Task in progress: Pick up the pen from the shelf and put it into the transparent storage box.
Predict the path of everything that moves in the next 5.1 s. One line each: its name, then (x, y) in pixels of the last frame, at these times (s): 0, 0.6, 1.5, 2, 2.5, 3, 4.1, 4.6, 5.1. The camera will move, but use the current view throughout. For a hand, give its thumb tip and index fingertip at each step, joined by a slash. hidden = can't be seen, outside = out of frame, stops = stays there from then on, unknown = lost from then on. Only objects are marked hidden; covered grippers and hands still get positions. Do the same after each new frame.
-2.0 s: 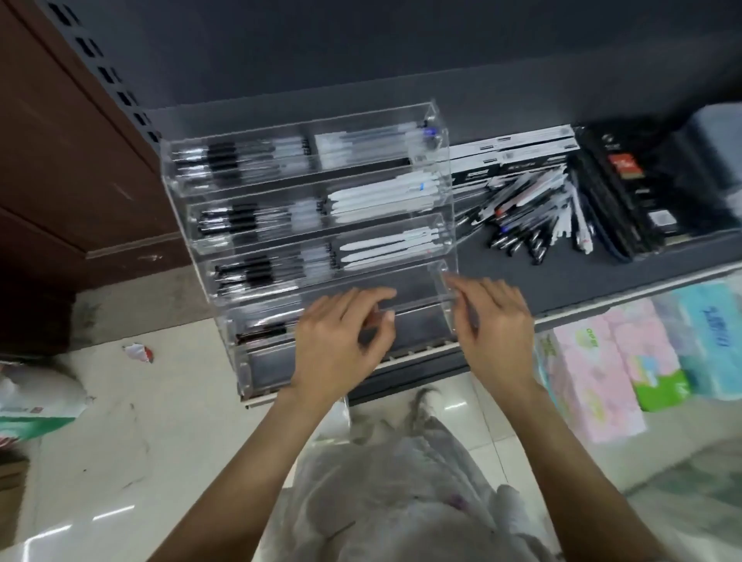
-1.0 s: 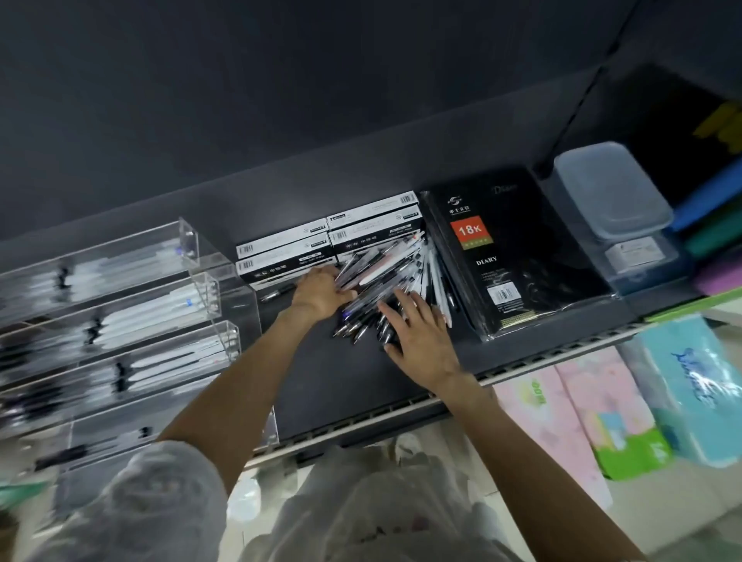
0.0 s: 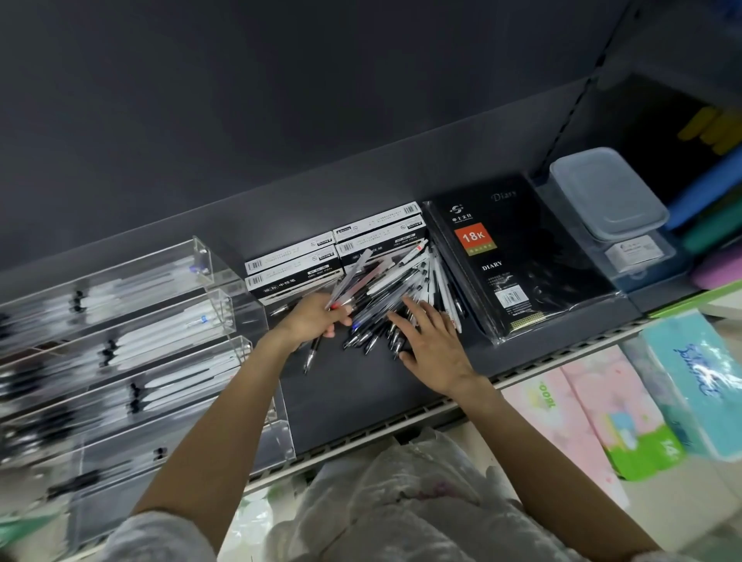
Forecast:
bunch of black gel pens: (332, 311) (305, 316) (331, 352) (337, 363) (333, 375) (325, 347) (360, 357) (322, 337) (271, 352)
frosted white pen: (336, 306) (298, 323) (302, 349) (320, 347) (327, 364) (307, 339) (344, 340) (304, 340) (260, 361)
left hand: (351, 307)/(353, 306) (313, 311)/(318, 314) (320, 337)/(340, 338) (341, 345)/(356, 333) (347, 363)/(360, 354) (322, 327)/(338, 309) (363, 348)/(377, 330) (329, 331)/(338, 312) (297, 353)/(304, 331)
right hand: (401, 349)/(390, 306) (391, 319)/(389, 294) (351, 289)/(354, 294) (336, 306)/(337, 300) (394, 231)/(397, 231) (347, 339)/(352, 344) (357, 303)/(388, 316) (363, 340)/(376, 327) (316, 370)/(324, 369)

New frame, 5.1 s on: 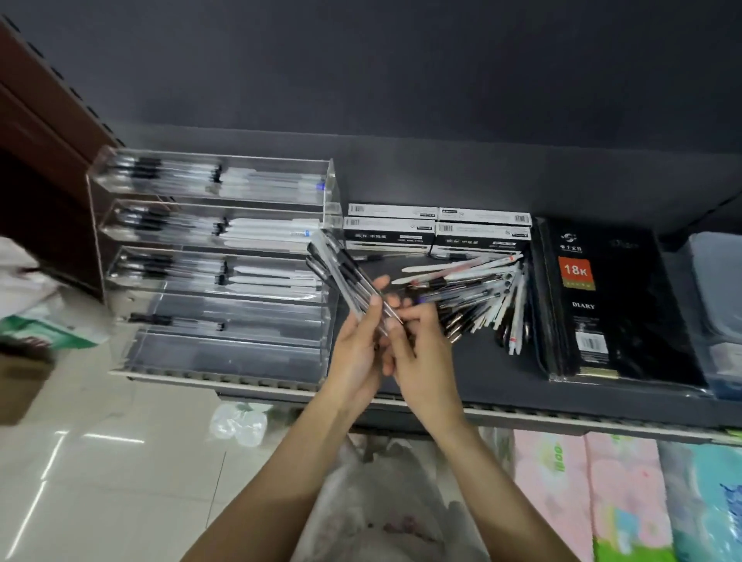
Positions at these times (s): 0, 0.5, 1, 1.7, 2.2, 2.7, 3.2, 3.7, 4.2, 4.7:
bunch of black gel pens: (357, 284) (249, 297) (123, 345) (65, 351) (67, 338) (75, 336) (77, 335) (92, 342) (85, 341) (162, 315)
frosted white pen: (345, 287) (228, 317) (79, 356) (16, 365) (29, 351) (32, 346) (42, 343) (48, 345) (38, 346) (39, 348)
left hand: (379, 296)/(393, 280) (286, 312)/(307, 304) (147, 339)/(163, 337) (84, 340)/(96, 338) (92, 329)/(118, 321) (93, 324)/(107, 323) (108, 330)/(117, 319) (107, 330)/(119, 326) (104, 331)/(109, 325) (101, 334)/(107, 330)
right hand: (388, 318)/(395, 320) (286, 329)/(290, 330) (181, 337)/(175, 337) (214, 314)/(210, 305) (103, 345)/(103, 335) (211, 318)/(201, 314) (111, 344)/(114, 326) (209, 312)/(206, 305) (147, 317)/(152, 310) (208, 324)/(205, 318)

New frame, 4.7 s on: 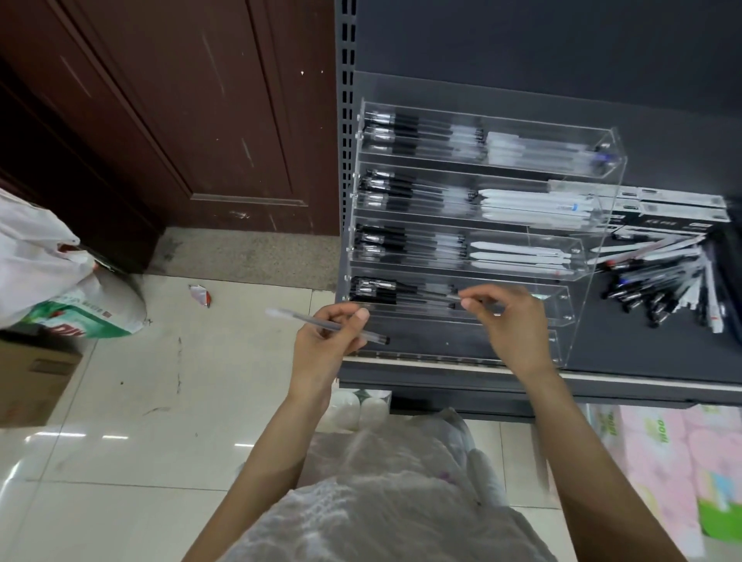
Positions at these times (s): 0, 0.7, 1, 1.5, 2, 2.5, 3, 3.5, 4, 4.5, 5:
frosted white pen: (328, 326) (359, 323) (441, 291) (552, 210) (566, 136) (616, 126) hidden hidden hidden hidden hidden
bunch of black gel pens: hidden hidden hidden hidden hidden hidden (618, 276) (618, 276) (631, 276) (699, 299) (710, 304)
left hand: (365, 311)/(362, 308) (398, 308)/(393, 305) (398, 319)/(402, 317) (487, 208)/(495, 192) (502, 119)/(506, 113) (650, 169)/(632, 177) (676, 292)/(653, 258) (668, 306)/(649, 275) (668, 281)/(647, 283) outside (740, 256)/outside
right hand: (463, 301)/(460, 295) (410, 335)/(408, 323) (489, 308)/(488, 300) (596, 232)/(597, 221) (615, 131)/(609, 129) (699, 233)/(689, 213) (701, 345)/(701, 317) (683, 328)/(680, 303) (684, 325)/(678, 300) outside outside

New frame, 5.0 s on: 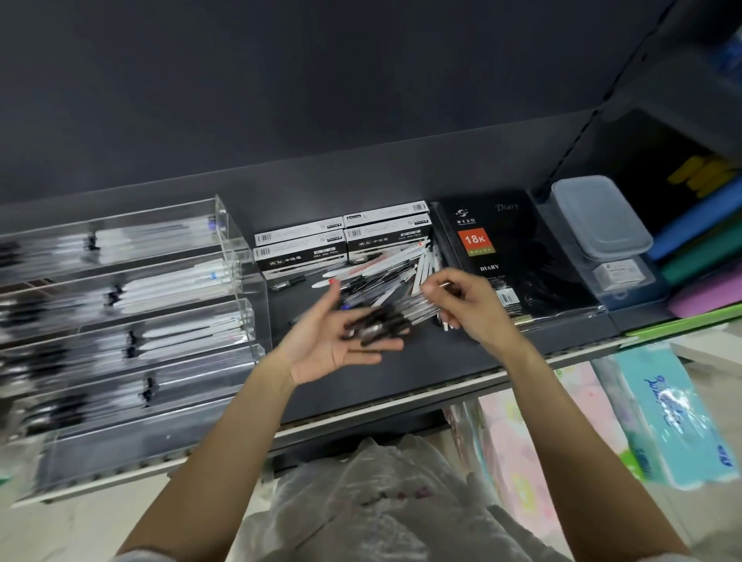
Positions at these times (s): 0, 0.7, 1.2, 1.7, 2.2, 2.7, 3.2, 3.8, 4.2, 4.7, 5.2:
bunch of black gel pens: (397, 316) (385, 301) (358, 334) (127, 453) (21, 486) (26, 478) (35, 475) (25, 484) (39, 494) (9, 500) (118, 433)
black gel pen: hidden hidden (384, 297) (175, 396) (56, 398) (65, 404) hidden hidden hidden hidden hidden
black gel pen: hidden hidden hidden hidden hidden hidden (18, 436) (39, 427) (39, 427) hidden hidden
black gel pen: hidden hidden hidden hidden hidden hidden hidden hidden (51, 465) (109, 466) (79, 483)
left hand: (348, 283)/(396, 312) (379, 293)/(388, 284) (348, 318)/(345, 308) (89, 456)/(93, 449) outside outside outside outside outside/(2, 471) outside (14, 471)/(28, 459)
right hand: (423, 286)/(422, 291) (429, 315)/(424, 312) (419, 326)/(409, 336) (230, 394)/(223, 398) (93, 387)/(90, 382) (101, 393)/(78, 389) (81, 438)/(70, 432) (82, 421)/(75, 418) (81, 468)/(71, 463) (137, 445)/(123, 458) (142, 442)/(139, 435)

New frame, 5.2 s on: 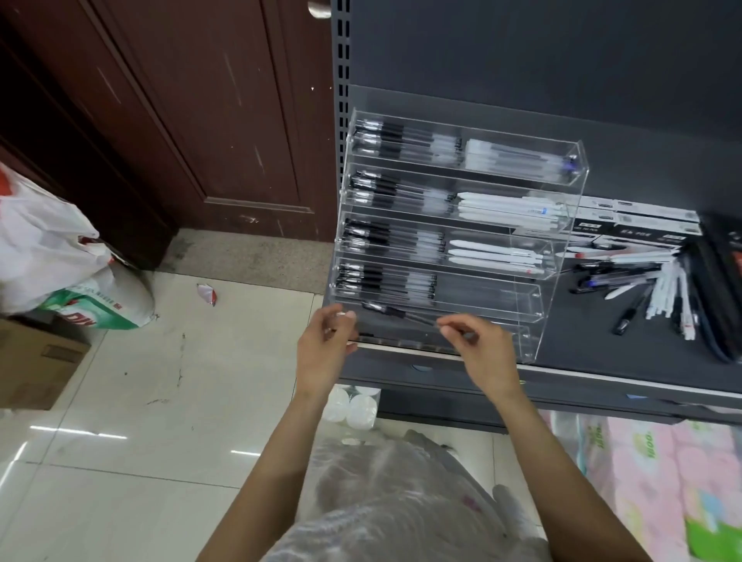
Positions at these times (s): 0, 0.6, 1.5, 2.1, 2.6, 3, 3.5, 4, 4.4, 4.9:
bunch of black gel pens: (408, 315) (387, 336) (356, 335) stops
bunch of black gel pens: hidden hidden (559, 277) (559, 277) (559, 272) (590, 283) (587, 313) (590, 315) (642, 257) (587, 260)
frosted pen with blue end: hidden hidden hidden hidden (624, 264) (689, 277) (686, 302) (667, 305) (624, 283) (668, 261)
left hand: (349, 311)/(345, 307) (389, 343)/(388, 319) (637, 296)/(631, 255) (631, 299)/(606, 265) (632, 272)/(602, 264) (703, 287)/(712, 292) (701, 307)/(715, 309) (683, 312)/(703, 311) (638, 280)/(657, 274) (685, 256)/(709, 248)
right hand: (440, 329)/(436, 323) (411, 330)/(404, 329) (648, 357)/(661, 330) (635, 346)/(645, 314) (649, 331)/(652, 301) (741, 275)/outside (715, 282)/(725, 255) (717, 275)/(707, 261) outside (708, 300)/(721, 298)

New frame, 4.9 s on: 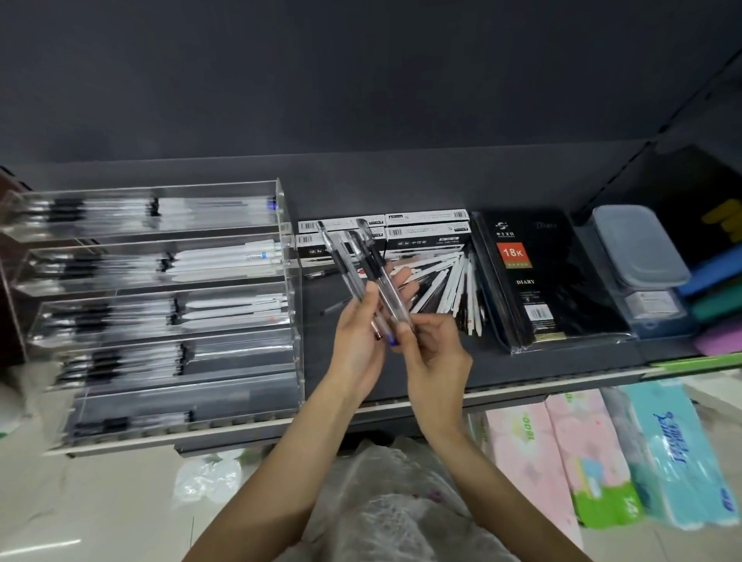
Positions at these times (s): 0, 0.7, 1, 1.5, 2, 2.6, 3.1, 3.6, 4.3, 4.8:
bunch of black gel pens: (377, 278) (393, 295) (397, 308) (394, 307) (350, 314) (239, 349) (172, 352) (149, 308) (163, 303) (90, 413)
frosted pen with blue end: (364, 290) (387, 303) (392, 313) (418, 323) (382, 309) (227, 346) (120, 353) (208, 210) stops
black gel pen: hidden hidden hidden hidden hidden hidden hidden hidden (128, 284) (117, 392)
left hand: (376, 282)/(400, 267) (397, 317)/(408, 331) (403, 333)/(413, 341) (404, 327)/(418, 320) (383, 321)/(394, 305) (243, 357)/(256, 337) (107, 371)/(124, 351) (88, 310)/(96, 298) (106, 297)/(119, 278) (33, 417)/(45, 403)
right hand: (402, 323)/(409, 319) (404, 263)/(400, 236) (408, 261)/(414, 259) (431, 273)/(429, 268) (420, 287)/(424, 278) (270, 380)/(281, 376) (170, 379)/(164, 367) (250, 204)/(251, 198) (132, 290)/(145, 279) (173, 391)/(171, 388)

